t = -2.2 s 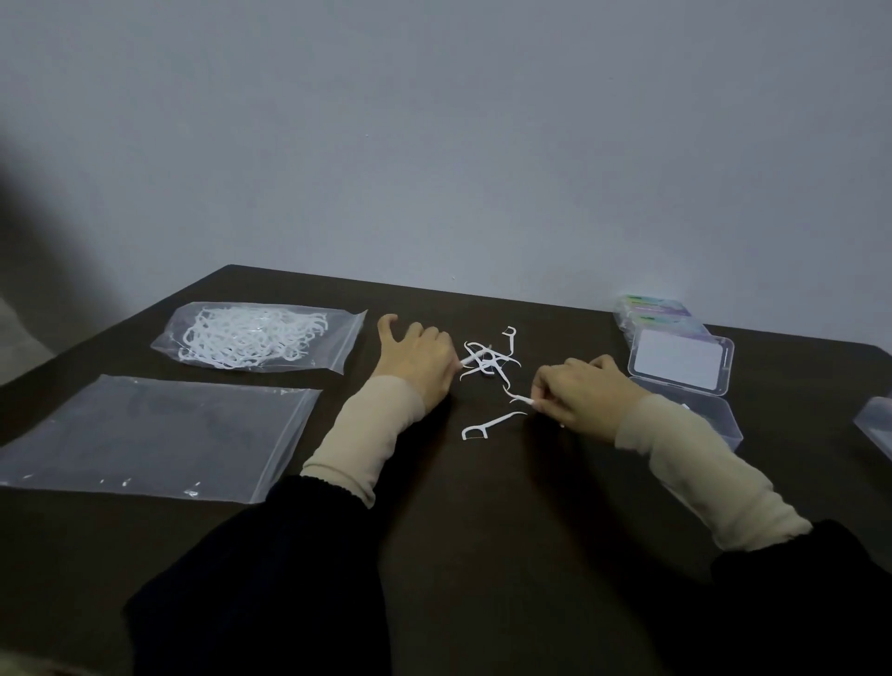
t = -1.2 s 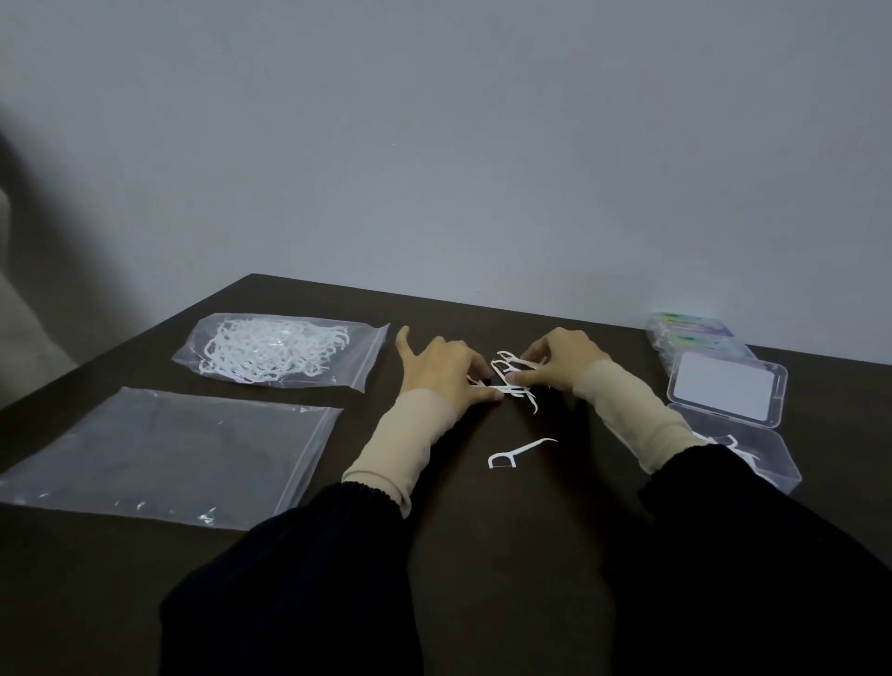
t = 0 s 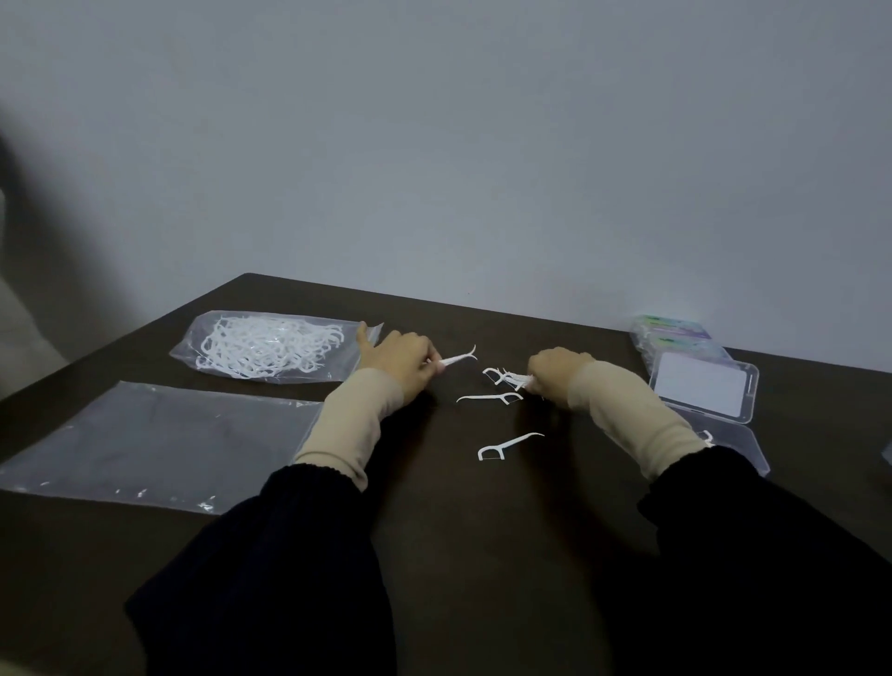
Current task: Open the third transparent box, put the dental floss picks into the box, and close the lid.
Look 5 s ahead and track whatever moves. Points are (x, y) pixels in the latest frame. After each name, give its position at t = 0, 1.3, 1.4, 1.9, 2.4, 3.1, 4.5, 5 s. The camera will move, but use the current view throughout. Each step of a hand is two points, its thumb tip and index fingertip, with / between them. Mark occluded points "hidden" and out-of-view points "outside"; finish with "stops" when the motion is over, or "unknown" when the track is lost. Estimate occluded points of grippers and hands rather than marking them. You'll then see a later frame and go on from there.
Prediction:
clear plastic box with labelled hinged lid: (708, 418) (708, 418) (708, 418) (708, 418) (708, 418) (708, 418) (699, 426) (629, 388)
white floss pick: (491, 397) (491, 397) (491, 397) (515, 398) (523, 436) hidden hidden hidden
white floss pick: hidden (610, 464) (610, 464) (610, 464) (592, 451) (730, 416) hidden hidden
small bunch of white floss picks: (513, 378) (717, 447) (717, 447) hidden hidden hidden hidden hidden
left hand: (438, 353)/(440, 365) (712, 423)/(692, 412) (712, 403)/(699, 403) (534, 410)/(510, 375) (510, 433)/(504, 433) (686, 389)/(673, 386) (671, 386)/(650, 381) (613, 372)/(588, 350)
right hand: (531, 378)/(534, 379) (752, 440)/(738, 420) (746, 440)/(730, 428) (648, 432)/(635, 430) (607, 436)/(606, 434) (747, 425)/(746, 426) (741, 406)/(730, 400) (663, 381)/(663, 370)

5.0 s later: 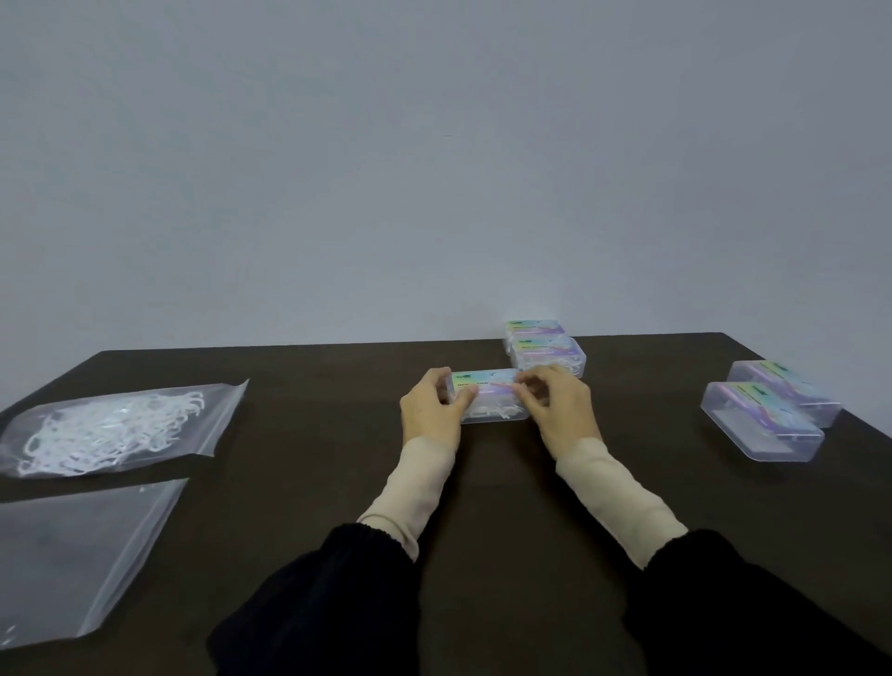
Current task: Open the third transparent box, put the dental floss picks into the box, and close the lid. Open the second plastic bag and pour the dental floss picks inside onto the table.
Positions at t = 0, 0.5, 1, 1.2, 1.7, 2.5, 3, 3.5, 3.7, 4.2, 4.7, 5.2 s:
clear plastic box with labelled hinged lid: (488, 394) (473, 356) stops
clear zip bag of floss picks: (120, 429) (120, 429) (120, 429) (120, 429) (120, 429) (143, 427) (298, 404) (370, 412) (379, 413) (378, 411) stops
left hand: (471, 383)/(450, 366) (455, 367)/(444, 340) (454, 361)/(454, 338) (456, 361)/(458, 337) (448, 374)/(450, 339) (221, 415)/(223, 413) (363, 398)/(371, 409) (433, 434)/(437, 432) (444, 436)/(444, 434) (434, 419)/(440, 427) (441, 439)/(447, 426) (439, 413)/(428, 439)
right hand: (514, 381)/(516, 371) (497, 360)/(495, 331) (498, 355)/(495, 330) (499, 355)/(497, 330) (473, 370)/(458, 338) (274, 421)/(264, 414) (366, 391)/(376, 393) (428, 420)/(427, 431) (436, 417)/(432, 439) (424, 417)/(429, 443) (432, 417)/(436, 446) (429, 419)/(422, 448)

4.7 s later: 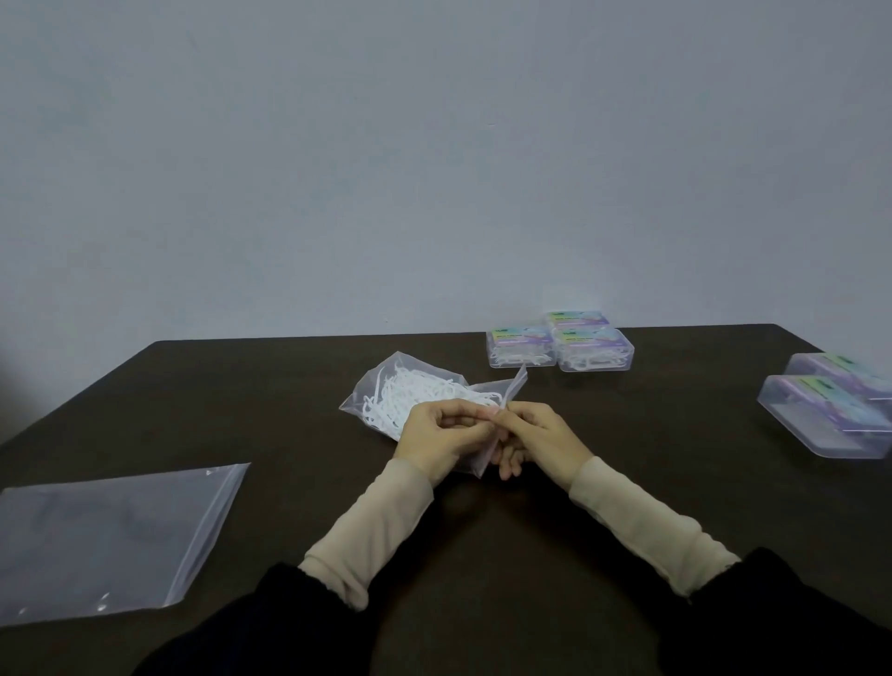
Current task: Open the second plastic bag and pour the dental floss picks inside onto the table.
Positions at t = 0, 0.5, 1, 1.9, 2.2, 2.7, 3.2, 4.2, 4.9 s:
clear zip bag of floss picks: (426, 399) (424, 397) (424, 399) (426, 401) (431, 399) (446, 408) (461, 409) (439, 386) (453, 406)
left hand: (493, 430)/(500, 416) (493, 403)/(483, 429) (488, 391)/(473, 415) (442, 379)/(438, 411) (435, 354)/(430, 386) (426, 407)/(434, 340) (439, 434)/(446, 371) (431, 402)/(438, 345) (456, 437)/(456, 359)
right hand: (484, 407)/(489, 436) (482, 409)/(476, 438) (483, 413)/(485, 444) (498, 415)/(514, 445) (512, 412)/(518, 438) (516, 396)/(491, 378) (524, 384)/(500, 366) (495, 403)/(496, 376) (493, 406)/(494, 383)

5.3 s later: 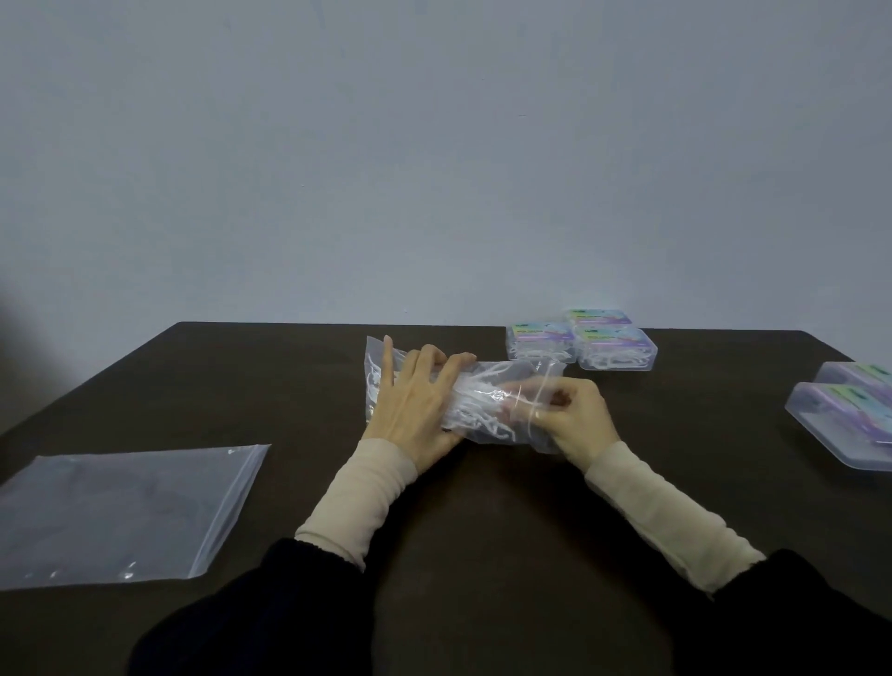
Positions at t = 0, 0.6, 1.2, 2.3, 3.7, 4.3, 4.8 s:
clear zip bag of floss picks: (464, 396) (414, 382) (406, 382) (385, 368) (393, 360) (443, 372) (446, 383)
bunch of white floss picks: (499, 404) (497, 396) (499, 418) (491, 435) (508, 460) stops
left hand: (475, 419)/(465, 362) (418, 390)/(416, 342) (412, 390)/(409, 344) (376, 385)/(385, 339) (389, 382)/(386, 325) (444, 405)/(442, 336) (449, 402)/(449, 343)
right hand: (501, 406)/(504, 386) (523, 402)/(520, 379) (512, 414)/(512, 401) (453, 435)/(474, 391) (498, 394)/(496, 387) (481, 403)/(489, 383) (464, 414)/(473, 370)

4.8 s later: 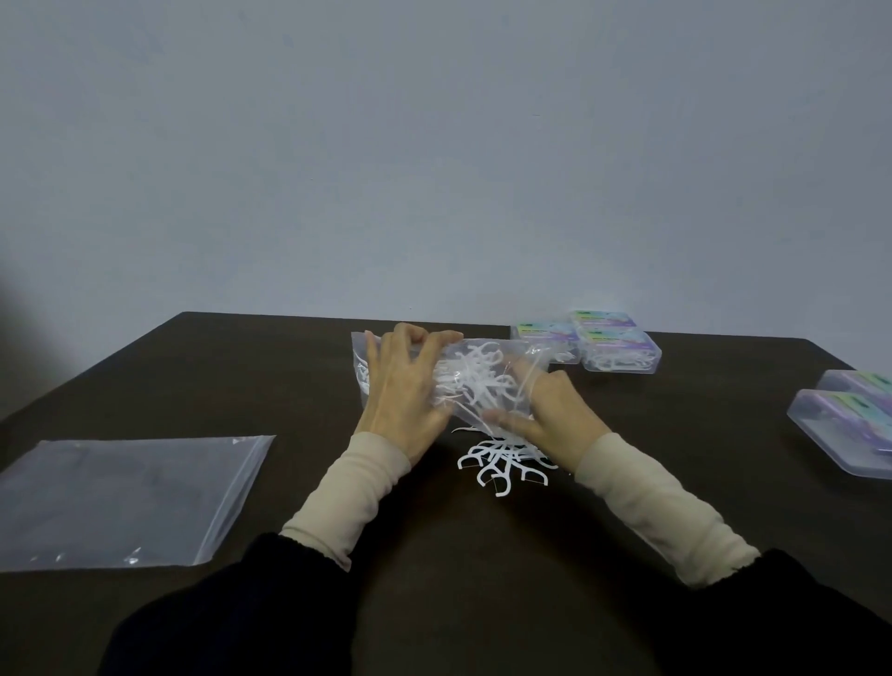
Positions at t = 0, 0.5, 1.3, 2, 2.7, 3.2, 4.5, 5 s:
clear zip bag of floss picks: (452, 379) (430, 371) (370, 353) (399, 338) (402, 340) (446, 369) (376, 350) (416, 350)
bunch of white floss picks: (488, 379) (489, 371) (508, 419) (494, 420) (494, 420) hidden hidden hidden
bunch of white floss picks: hidden hidden hidden hidden hidden (481, 385) (520, 382) (517, 419)
left hand: (454, 398)/(456, 340) (414, 397)/(428, 333) (362, 371)/(365, 308) (402, 355)/(386, 295) (404, 366)/(392, 299) (472, 394)/(451, 318) (339, 387)/(366, 298) (375, 384)/(400, 316)
right hand: (469, 410)/(478, 367) (503, 376)/(504, 385) (519, 427)/(507, 406) (481, 390)/(483, 399) (497, 387)/(501, 391) (485, 386)/(477, 346) (534, 386)/(530, 369) (517, 378)/(509, 365)

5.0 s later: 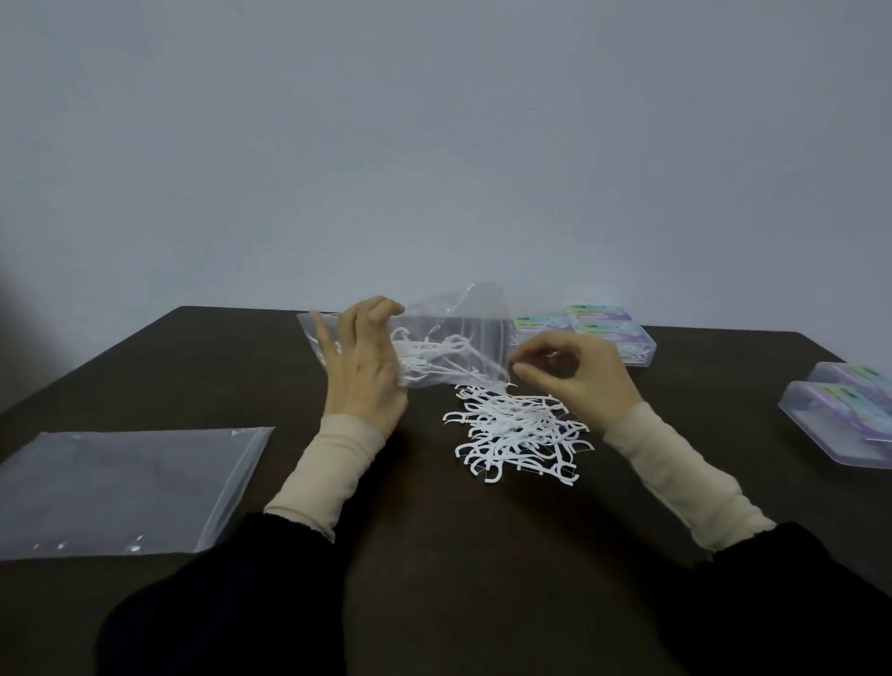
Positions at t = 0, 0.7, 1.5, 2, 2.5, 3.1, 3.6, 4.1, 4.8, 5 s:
clear zip bag of floss picks: (414, 343) (441, 351) (450, 366) (451, 366) (426, 351) (406, 342) (460, 359) (467, 347) (460, 343) (462, 341)
bunch of white floss picks: hidden hidden (472, 367) (471, 366) (514, 369) (499, 407) hidden hidden hidden hidden
left hand: (374, 376)/(397, 309) (409, 381)/(431, 318) (456, 385)/(452, 321) (456, 377)/(454, 316) (420, 376)/(422, 310) (387, 370)/(394, 304) (457, 394)/(454, 309) (469, 378)/(382, 283) (392, 369)/(394, 264) (376, 378)/(376, 273)
right hand: (513, 370)/(506, 357) (489, 381)/(489, 342) (476, 391)/(483, 379) (463, 378)/(462, 358) (497, 363)/(496, 356) (498, 393)/(498, 384) (480, 369)/(482, 326) (502, 371)/(509, 309) (503, 391)/(508, 297) (501, 391)/(508, 296)

